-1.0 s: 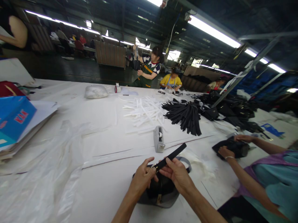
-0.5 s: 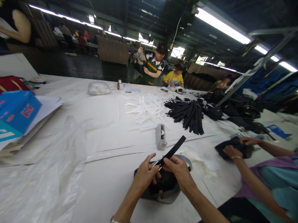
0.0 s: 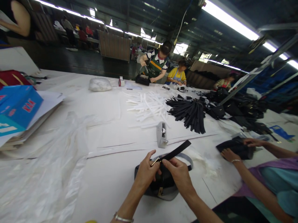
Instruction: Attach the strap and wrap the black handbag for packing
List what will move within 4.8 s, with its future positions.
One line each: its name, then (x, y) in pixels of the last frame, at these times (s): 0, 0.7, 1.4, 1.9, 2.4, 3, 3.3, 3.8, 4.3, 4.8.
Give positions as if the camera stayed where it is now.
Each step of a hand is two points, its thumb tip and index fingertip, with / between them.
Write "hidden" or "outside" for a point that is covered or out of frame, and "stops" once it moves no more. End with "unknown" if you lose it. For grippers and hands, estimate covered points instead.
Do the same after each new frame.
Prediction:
black strap with gold buckle: (169, 157) (157, 167) (172, 158) (163, 161) (161, 164) (160, 163) (161, 165) (164, 171) (165, 171) (165, 168)
left hand: (159, 161)/(155, 150) (159, 168)/(156, 149) (156, 168)/(157, 163) (155, 166)/(154, 159) (159, 170)/(158, 163) (150, 168)/(151, 162) (144, 169)/(146, 164) (139, 158)/(141, 161) (152, 175)/(144, 155) (152, 173)/(145, 155)
right hand: (163, 160)/(161, 160) (161, 169)/(155, 159) (145, 175)/(141, 166) (159, 153)/(164, 155) (155, 161)/(158, 163) (157, 155)/(165, 158) (159, 171)/(161, 163) (156, 167)/(157, 169) (153, 166)/(159, 167) (157, 164)/(159, 165)

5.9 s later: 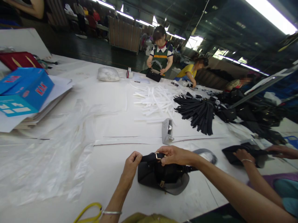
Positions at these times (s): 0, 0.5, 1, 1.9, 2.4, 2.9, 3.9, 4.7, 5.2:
black handbag: (163, 173) (165, 175) (166, 176) (163, 177) (161, 175) (160, 173) (163, 176) (167, 187) (167, 188)
black strap with gold buckle: (161, 157) (162, 159) (163, 159) (188, 154) (186, 166) (183, 164) (171, 171) (173, 160) (174, 160)
left hand: (142, 154)/(140, 160) (152, 162)/(152, 156) (156, 162)/(156, 160) (158, 156)/(159, 155) (141, 178)/(149, 169) (142, 178)/(149, 170) (163, 173)/(165, 167) (169, 169)/(168, 167) (169, 168)/(169, 163)
right hand: (162, 162)/(156, 157) (161, 167)/(156, 158) (164, 163)/(159, 157) (166, 163)/(160, 161) (182, 183)/(176, 185) (178, 187)/(173, 191) (170, 172)/(164, 168) (177, 146)/(175, 144) (183, 142)/(178, 143)

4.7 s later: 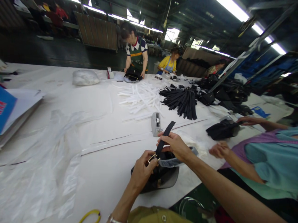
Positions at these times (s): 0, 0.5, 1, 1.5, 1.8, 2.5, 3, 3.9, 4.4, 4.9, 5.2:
black handbag: (156, 175) (156, 176) (158, 174) (161, 173) (163, 170) (166, 165) (165, 166) (165, 166) (167, 167) (167, 167) (166, 169)
black strap with gold buckle: (159, 150) (160, 149) (148, 155) (164, 163) (167, 166) (170, 173) (170, 174) (171, 170) (168, 168) (166, 164) (167, 165)
left hand: (156, 158)/(156, 157) (156, 158)/(157, 154) (148, 157)/(150, 154) (163, 167)/(160, 154) (166, 171)/(165, 163) (173, 174)/(168, 174) (170, 174)/(164, 174) (168, 170)/(164, 171) (165, 168)/(165, 166) (165, 165)/(163, 166) (167, 162)/(164, 163)
right hand: (160, 137)/(159, 135) (165, 131)/(162, 134) (180, 148)/(178, 154) (170, 169)/(164, 169) (181, 161)/(176, 164) (185, 160)/(178, 167) (191, 164)/(183, 165) (176, 164)/(177, 174) (176, 174)/(180, 183) (183, 157)/(182, 160) (172, 166)/(172, 170)

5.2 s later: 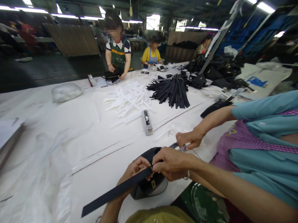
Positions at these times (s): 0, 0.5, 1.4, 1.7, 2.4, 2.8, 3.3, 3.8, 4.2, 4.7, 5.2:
black handbag: (149, 175) (143, 183) (140, 186) (142, 183) (139, 181) (141, 176) stops
black strap with gold buckle: (150, 170) (141, 168) (135, 174) (137, 174) (149, 174) (153, 171) (153, 174) (151, 179) (149, 181) (149, 179) (144, 178)
left hand: (148, 168)/(149, 168) (140, 165)/(137, 167) (130, 177)/(132, 176) (131, 178)/(134, 175) (141, 179)/(144, 171) (150, 175)/(147, 171) (152, 177)/(154, 171) (149, 182)/(150, 179) (146, 188)/(147, 183) (147, 188)/(148, 189) (140, 190)/(144, 182)
right hand: (156, 170)/(157, 174) (148, 167)/(139, 164) (147, 193)/(142, 184) (144, 187)/(141, 184) (151, 182)/(144, 176) (152, 177)/(151, 175) (156, 176)/(154, 172) (151, 183)/(151, 173) (153, 181)/(149, 173) (157, 177)/(153, 174) (155, 170)/(153, 164)

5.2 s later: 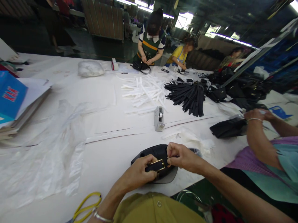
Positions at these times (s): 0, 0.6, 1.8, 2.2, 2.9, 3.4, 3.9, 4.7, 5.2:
black handbag: (155, 163) (155, 167) (154, 170) (153, 168) (152, 168) (151, 168) (151, 172) (149, 178) (154, 169)
black strap with gold buckle: (158, 165) (157, 157) (162, 165) (155, 169) (156, 161) (155, 164) (154, 169) (150, 171) (156, 173)
left hand: (155, 174)/(159, 169) (146, 157)/(145, 156) (155, 170)/(156, 161) (155, 172)/(154, 163) (133, 174)/(132, 175) (128, 176)/(126, 180) (114, 168)/(114, 167) (135, 168)/(135, 160) (153, 174)/(153, 166)
right hand: (170, 162)/(169, 156) (158, 161)/(154, 152) (174, 157)/(173, 156) (158, 167)/(157, 164) (163, 167)/(160, 158) (163, 175)/(159, 162) (160, 170)/(160, 169) (144, 166)/(146, 167) (160, 166)/(163, 169)

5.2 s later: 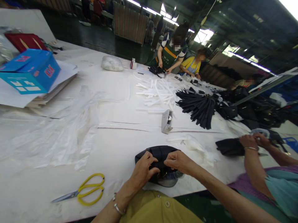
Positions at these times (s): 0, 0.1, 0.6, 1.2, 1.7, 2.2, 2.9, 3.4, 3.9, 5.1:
black strap with gold buckle: (161, 168) (160, 168) (158, 167) (157, 168) (156, 166) (158, 166) (156, 170) (158, 171) (161, 172) (167, 167)
left hand: (157, 169)/(158, 162) (156, 170)/(158, 162) (154, 168)/(155, 161) (156, 172)/(157, 166) (155, 170)/(155, 164) (148, 163)/(147, 157) (146, 169)/(146, 163) (145, 176)/(146, 176) (144, 177)/(144, 177) (145, 176)/(148, 176)
right hand: (166, 163)/(169, 167) (164, 163)/(167, 167) (159, 161)/(164, 167) (157, 168)/(160, 173) (155, 166)/(159, 169) (156, 155)/(151, 163) (160, 170)/(154, 165) (166, 175)/(165, 174) (170, 175)/(167, 175) (180, 169)/(176, 170)

